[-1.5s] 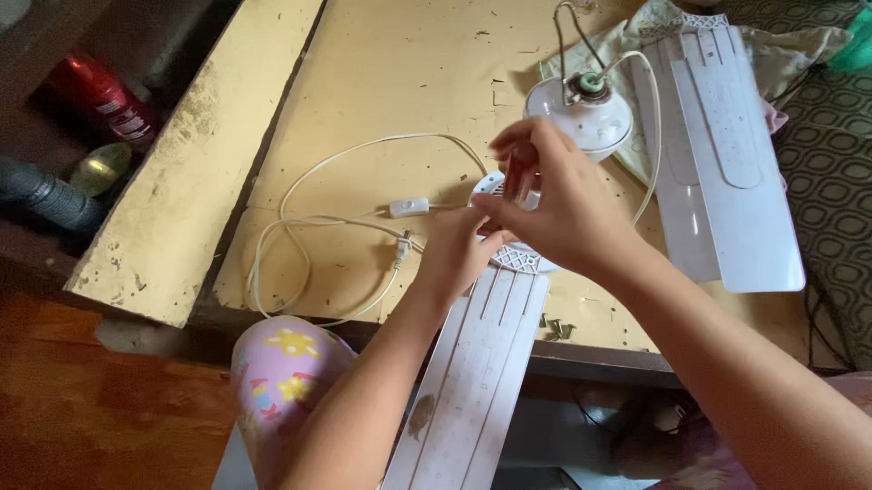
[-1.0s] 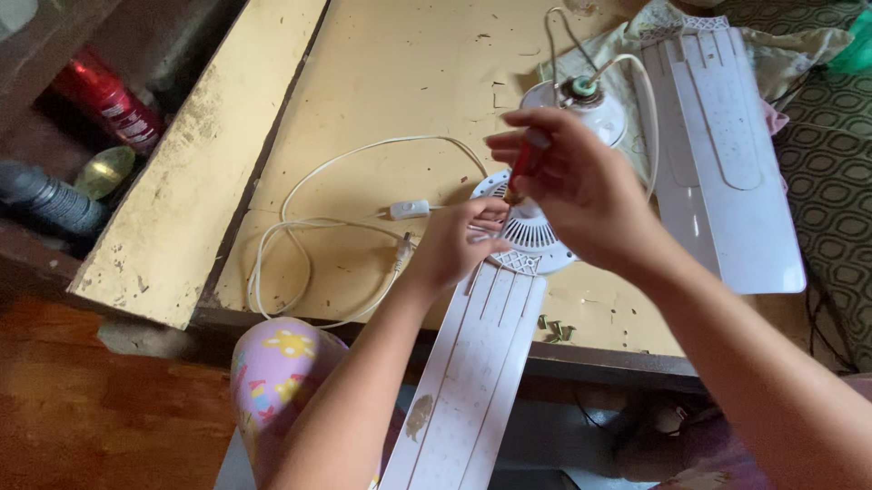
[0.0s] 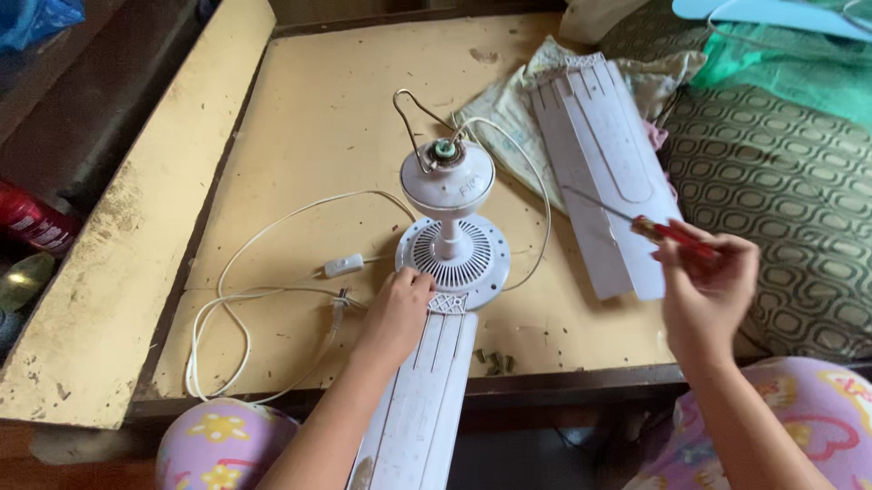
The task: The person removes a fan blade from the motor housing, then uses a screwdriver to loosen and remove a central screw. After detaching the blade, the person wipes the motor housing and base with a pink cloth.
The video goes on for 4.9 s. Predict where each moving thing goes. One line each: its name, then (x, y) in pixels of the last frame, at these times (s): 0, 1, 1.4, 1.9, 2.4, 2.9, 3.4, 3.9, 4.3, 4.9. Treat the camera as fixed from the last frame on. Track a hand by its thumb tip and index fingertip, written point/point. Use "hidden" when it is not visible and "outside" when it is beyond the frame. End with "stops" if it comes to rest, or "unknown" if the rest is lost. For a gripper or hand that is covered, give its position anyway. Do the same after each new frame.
red-handled screwdriver: (640, 225) (574, 267) (571, 269) (577, 268) (578, 267) (590, 285) (603, 288) (621, 291) stops
white fan blade with brown stain: (420, 406) (420, 406) (420, 406) (420, 406) (420, 406) (430, 403) (569, 285) (682, 241) (680, 179) (631, 177)
stack of white fan blades: (606, 177) (606, 177) (606, 177) (606, 177) (606, 177) (606, 177) (606, 177) (625, 196) (646, 218) (648, 180)
small metal screw: hidden hidden (415, 284) (469, 339) hidden hidden hidden hidden hidden hidden
white fan motor housing: (450, 218) (450, 218) (450, 218) (450, 218) (450, 218) (450, 218) (450, 218) (450, 218) (450, 218) (472, 217)
left hand: (429, 293)/(430, 287) (423, 293)/(413, 293) (428, 283)/(418, 284) (491, 344)/(490, 333) (516, 360)/(516, 343) (382, 427)/(415, 387) (570, 338)/(501, 215) (646, 173)/(539, 143) (534, 312)/(526, 280) (441, 264)/(422, 241)
right hand: (669, 245)/(706, 243) (582, 300)/(583, 283) (578, 305)/(578, 289) (578, 312)/(579, 286) (572, 314)/(572, 288) (568, 327)/(572, 292) (634, 274)/(572, 288) (706, 255)/(610, 281) (716, 180)/(641, 207) (715, 229)/(721, 218)

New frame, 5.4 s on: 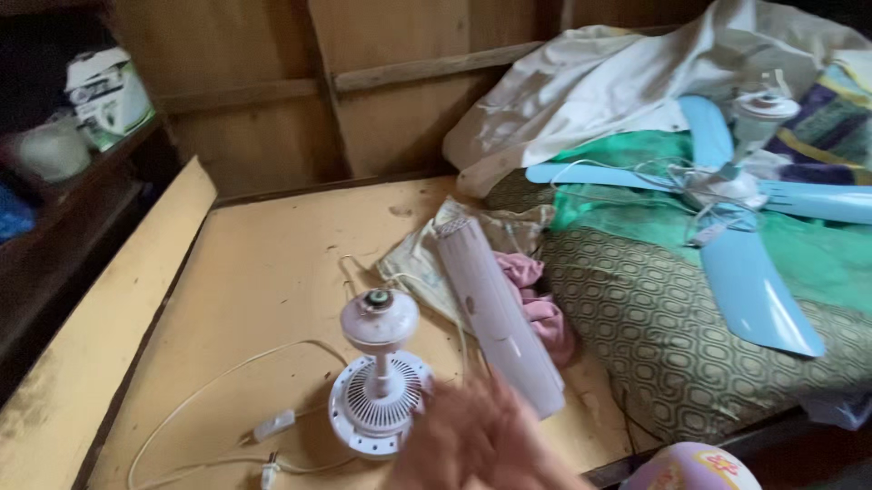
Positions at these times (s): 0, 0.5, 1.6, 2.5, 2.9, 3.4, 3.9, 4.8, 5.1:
white fan blade with brown stain: (499, 316) (499, 316) (505, 301) (508, 281) (478, 279) stops
stack of white fan blades: (508, 320) (508, 320) (523, 311) (516, 274) (479, 281) stops
pink cloth: (535, 302) (535, 302) (614, 245) (661, 297) (559, 341) (488, 388) (499, 393) (495, 424) (494, 422)
left hand: (424, 379)/(412, 353) (621, 338)/(621, 279) (516, 393)/(499, 352) (608, 381)/(557, 305) (475, 341)/(495, 336) (427, 389)/(423, 350) (429, 444)/(425, 419) (398, 396)/(401, 390) (435, 373)/(432, 369)
right hand: (504, 373)/(461, 374) (586, 281)/(547, 273) (648, 261)/(667, 261) (662, 275)/(664, 260) (638, 287)/(638, 265) (573, 388)/(576, 298) (504, 441)/(475, 374) (492, 416)/(481, 393) (461, 402)/(458, 333)

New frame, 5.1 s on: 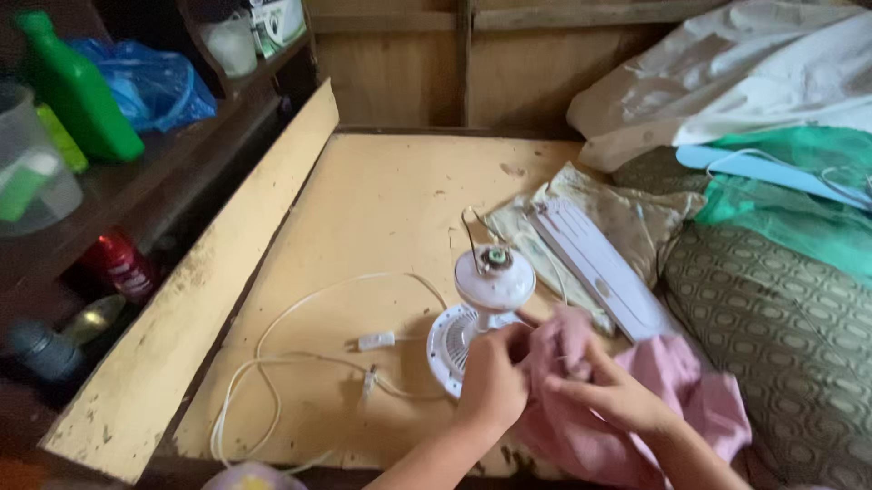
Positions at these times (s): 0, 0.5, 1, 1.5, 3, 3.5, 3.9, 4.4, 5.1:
pink cloth: (627, 402) (619, 330) (605, 350) (607, 345) (580, 376) (575, 381) (595, 371) (578, 369) (570, 374)
left hand: (547, 347)/(541, 343) (523, 304)/(476, 251) (526, 314)/(472, 254) (527, 316)/(472, 254) (519, 317)/(467, 258) (512, 305)/(456, 257) (535, 320)/(475, 260) (529, 316)/(468, 265) (526, 313)/(459, 267)
right hand: (558, 382)/(560, 317) (608, 280)/(611, 273) (581, 273)/(572, 250) (585, 265)/(570, 251) (532, 299)/(532, 283) (518, 304)/(502, 274) (559, 284)/(553, 260) (537, 303)/(528, 285) (541, 287)/(542, 263)

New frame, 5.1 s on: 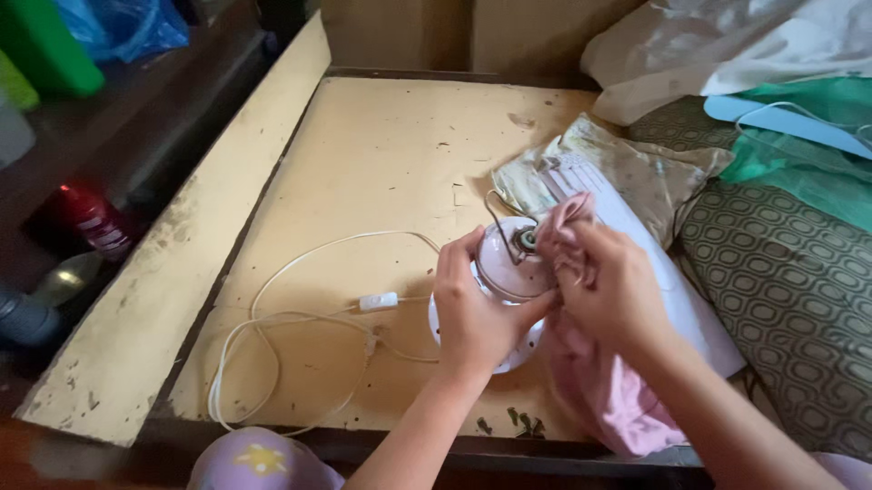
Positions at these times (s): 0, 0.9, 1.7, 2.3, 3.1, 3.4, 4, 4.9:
pink cloth: (599, 354) (605, 357) (594, 350) (592, 355) (594, 351) (587, 344) (591, 366) (629, 370)
left hand: (556, 288)/(481, 235) (485, 224)/(477, 190) (466, 232)/(474, 207) (458, 231)/(470, 208) (466, 241)/(472, 219) (463, 242)/(468, 220) (458, 246)/(462, 224) (436, 251)/(439, 229)
right hand: (570, 259)/(572, 232) (564, 268)/(558, 241) (570, 259)/(567, 240) (562, 263)/(547, 234) (553, 277)/(543, 252) (578, 257)/(586, 229) (585, 271)/(589, 263) (534, 333)/(526, 311)

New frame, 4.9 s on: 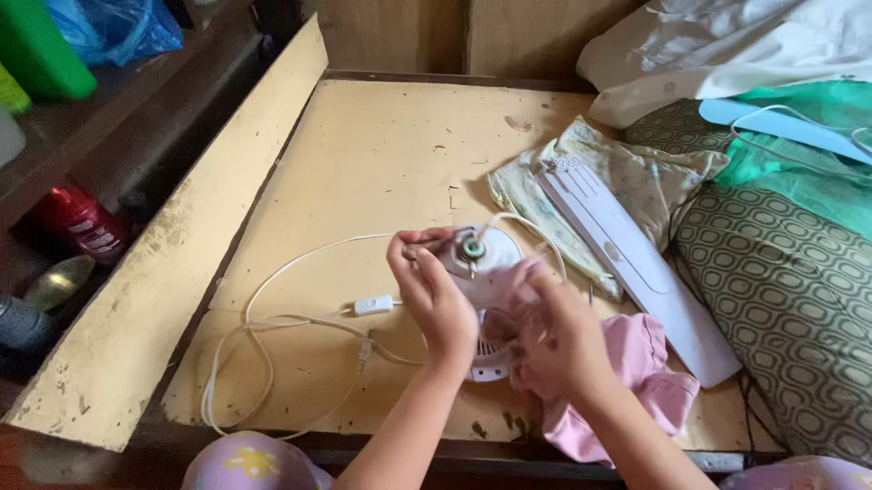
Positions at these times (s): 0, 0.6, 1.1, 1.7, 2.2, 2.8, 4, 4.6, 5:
white fan motor housing: (482, 293) (485, 298) (480, 295) (476, 291) (496, 317) (495, 319) (493, 307) (511, 280) (497, 287)
pink cloth: (613, 367) (571, 352) (576, 359) (576, 366) (610, 364) (591, 373) (580, 373) (581, 347) (589, 351)
left hand: (421, 252)/(424, 230) (433, 260)/(440, 233) (419, 258)/(425, 228) (421, 254)/(436, 228) (432, 249)/(459, 230) (440, 244)/(468, 236) (430, 243)/(460, 238) (503, 271)/(487, 223) (522, 307)/(481, 203)
right hand: (520, 333)/(511, 310) (533, 246)/(531, 219) (534, 245)/(529, 214) (547, 271)/(533, 235) (552, 242)/(539, 235) (547, 292)/(544, 261) (553, 289)/(555, 255) (584, 238)/(576, 228) (615, 244)/(600, 245)

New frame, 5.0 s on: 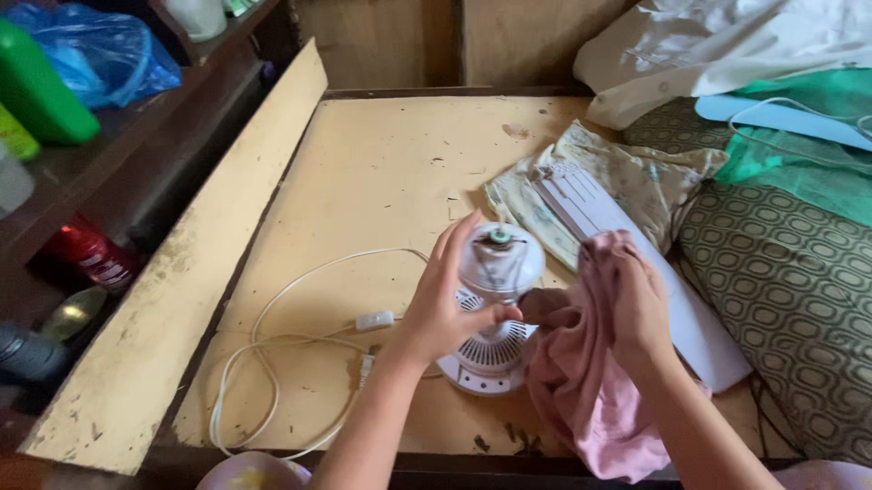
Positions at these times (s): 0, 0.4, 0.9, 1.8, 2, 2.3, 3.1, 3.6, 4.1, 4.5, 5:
white fan motor housing: (495, 299) (497, 306) (489, 320) (481, 319) (484, 318) (479, 322) (476, 328) (479, 327) (477, 329) (480, 318) (471, 321)
pink cloth: (595, 361) (594, 377) (594, 375) (576, 375) (579, 361) (566, 370) (545, 389) (562, 385) (549, 388) (559, 369) (555, 384)
left hand: (519, 319)/(477, 216) (526, 323)/(471, 213) (481, 240)/(450, 219) (466, 224)/(459, 228) (471, 226)/(460, 226) (469, 231)/(458, 228) (465, 232)/(455, 224) (459, 234)/(447, 223) (457, 235)/(446, 225) (453, 235)/(445, 224) (444, 231)/(437, 223)
right hand: (619, 251)/(604, 252) (558, 274)/(551, 248) (552, 288)/(542, 252) (534, 308)/(512, 278) (528, 272)/(504, 249) (510, 289)/(496, 259) (520, 311)/(516, 289) (540, 291)/(527, 269) (515, 306)/(501, 288) (532, 284)/(530, 261) (517, 318)/(500, 287)

